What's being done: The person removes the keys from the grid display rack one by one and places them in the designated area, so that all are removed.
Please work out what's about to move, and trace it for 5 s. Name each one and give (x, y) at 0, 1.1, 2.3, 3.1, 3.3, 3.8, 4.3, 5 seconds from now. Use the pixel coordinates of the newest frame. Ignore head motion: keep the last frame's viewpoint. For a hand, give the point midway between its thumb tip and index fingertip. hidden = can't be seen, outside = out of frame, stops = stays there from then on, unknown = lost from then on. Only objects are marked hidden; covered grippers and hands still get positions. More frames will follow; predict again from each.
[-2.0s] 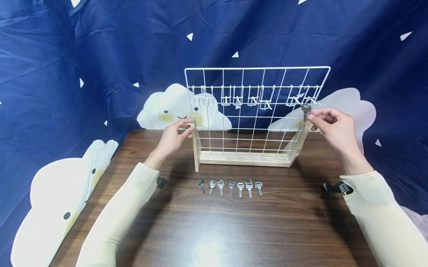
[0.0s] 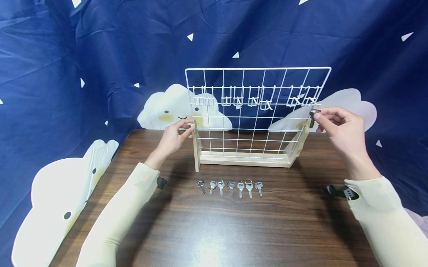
silver metal key with ring: (313, 117) (316, 122) (285, 149) (274, 165) (273, 169) (270, 178) (269, 184) (268, 187)
right hand: (320, 114) (325, 119) (292, 147) (280, 164) (279, 167) (277, 175) (276, 183) (275, 186)

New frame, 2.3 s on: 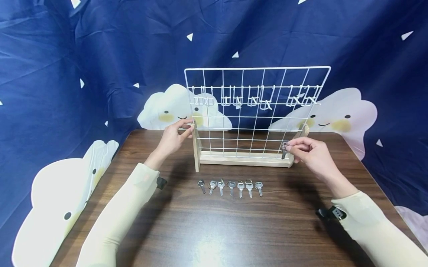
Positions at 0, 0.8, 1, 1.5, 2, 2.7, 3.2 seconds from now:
silver metal key with ring: (285, 149) (274, 165) (273, 168) (270, 177) (269, 184) (268, 187) (268, 189)
right hand: (292, 147) (280, 164) (279, 167) (277, 175) (276, 183) stops

